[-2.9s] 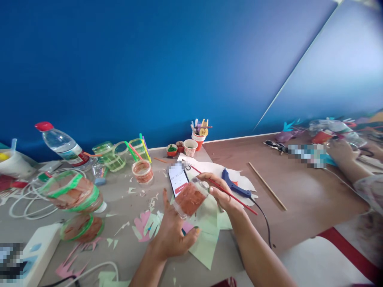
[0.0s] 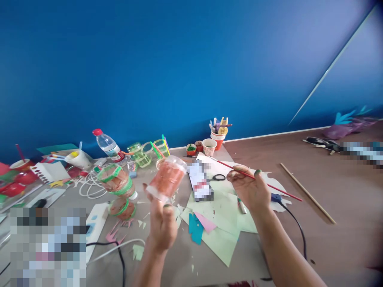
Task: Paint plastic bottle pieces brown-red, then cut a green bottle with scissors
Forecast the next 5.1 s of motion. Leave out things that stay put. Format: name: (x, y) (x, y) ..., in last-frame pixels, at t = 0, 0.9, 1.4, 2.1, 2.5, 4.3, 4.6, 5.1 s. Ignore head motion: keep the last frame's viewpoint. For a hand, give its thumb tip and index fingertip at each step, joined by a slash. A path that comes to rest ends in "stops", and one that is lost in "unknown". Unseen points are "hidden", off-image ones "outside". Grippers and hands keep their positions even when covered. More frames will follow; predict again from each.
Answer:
red paintbrush: (257, 179) (258, 177) (259, 176) (258, 176) (257, 178) (248, 184) (237, 186) (227, 187)
brown-painted plastic bottle piece: hidden (149, 173) (150, 177) (152, 181) (147, 177) stops
brown-painted plastic bottle piece: (160, 164) (160, 164) (160, 164) (160, 164) (160, 164) (177, 165) (177, 167) (180, 170)
right hand: (258, 169)/(235, 169) (262, 167)/(238, 168) (263, 167)/(239, 167) (263, 167)/(239, 167) (262, 167)/(237, 168) (245, 175)/(228, 177) (234, 181)/(220, 180) (222, 180)/(211, 181)

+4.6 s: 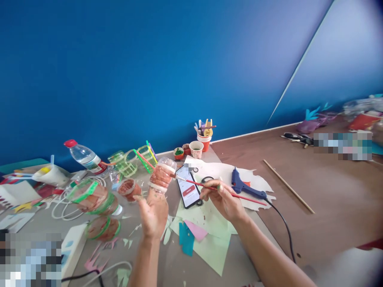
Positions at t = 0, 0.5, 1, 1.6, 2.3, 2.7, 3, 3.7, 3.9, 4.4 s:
red paintbrush: (223, 191) (214, 193) (215, 192) (216, 192) (214, 191) (217, 191) (216, 198) (216, 196) (215, 197) (214, 199)
left hand: (135, 190)/(162, 170) (138, 192)/(161, 176) (135, 195)/(160, 179) unknown
right hand: (219, 186)/(206, 186) (208, 186)/(198, 187) (209, 186)/(199, 186) (208, 185)/(199, 187) (207, 185)/(200, 188) (208, 187)/(203, 187) (205, 193)/(197, 189) (206, 193)/(198, 189) (204, 194)/(198, 190) (206, 197)/(199, 193)

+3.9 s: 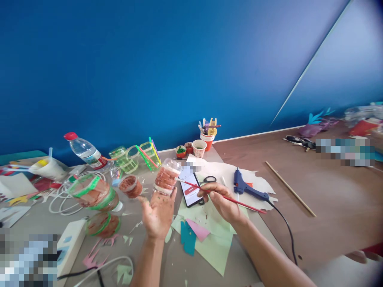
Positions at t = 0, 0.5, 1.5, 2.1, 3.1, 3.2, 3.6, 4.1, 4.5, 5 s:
red paintbrush: (220, 196) (220, 198) (227, 191) stops
brown-painted plastic bottle piece: (167, 178) (161, 177) (153, 176) hidden hidden hidden (151, 183) stops
left hand: (137, 193)/(163, 182) (161, 192)/(162, 182) (171, 175)/(160, 184) (172, 180)/(172, 179) (174, 178)/(176, 177) unknown
right hand: (209, 193)/(202, 189) (211, 196)/(204, 192) (217, 187)/(210, 183) stops

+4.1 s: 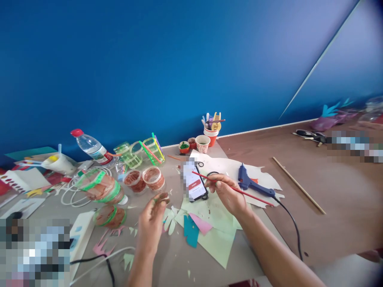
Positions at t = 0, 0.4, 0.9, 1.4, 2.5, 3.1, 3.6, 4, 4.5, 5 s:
brown-painted plastic bottle piece: (154, 178) (154, 178) (154, 178) (154, 178) (154, 178) (154, 178) (154, 178) (156, 176) (157, 177) (154, 168)
left hand: (165, 200)/(165, 194) (162, 201)/(157, 201) (160, 202)/(158, 197) (160, 202)/(158, 197) (152, 201)/(154, 196) (133, 199)/(148, 194) (156, 174)/(156, 169) (163, 173)/(161, 183) (165, 171)/(161, 183) (126, 182)/(150, 172)

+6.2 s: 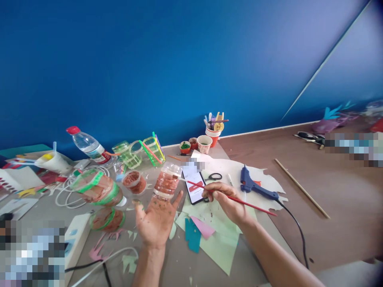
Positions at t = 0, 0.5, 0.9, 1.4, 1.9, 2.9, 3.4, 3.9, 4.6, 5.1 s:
red paintbrush: (229, 197) (230, 197) (228, 198) (229, 197) (225, 197) (235, 192) (231, 191) (231, 194) (227, 199) (231, 197)
right hand: (214, 193)/(206, 190) (214, 193)/(206, 191) (213, 192)/(204, 191) (214, 193)/(205, 192) (212, 193)/(203, 192) (222, 189)/(215, 187) (219, 188)/(213, 187) (221, 194)/(216, 193) (215, 197)/(206, 198) (218, 197)/(209, 200)

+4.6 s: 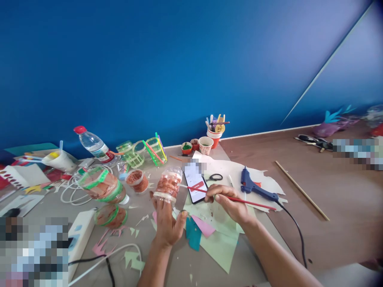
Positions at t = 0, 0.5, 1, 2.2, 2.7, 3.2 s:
red paintbrush: (227, 198) (232, 196) (233, 194) (235, 195) (236, 195) (241, 192)
brown-painted plastic bottle piece: (169, 185) (170, 185) (172, 187) (188, 199) (201, 203) (172, 191)
left hand: (186, 211)/(176, 188) (186, 211)/(176, 188) (188, 211)/(181, 191) (197, 233)/(198, 207) (206, 239)/(208, 210) (175, 212)/(178, 190)
right hand: (216, 196)/(207, 197) (219, 196)/(210, 199) (218, 193)/(211, 195) (221, 185)/(209, 178) (223, 193)/(210, 180) (237, 186)/(220, 180)

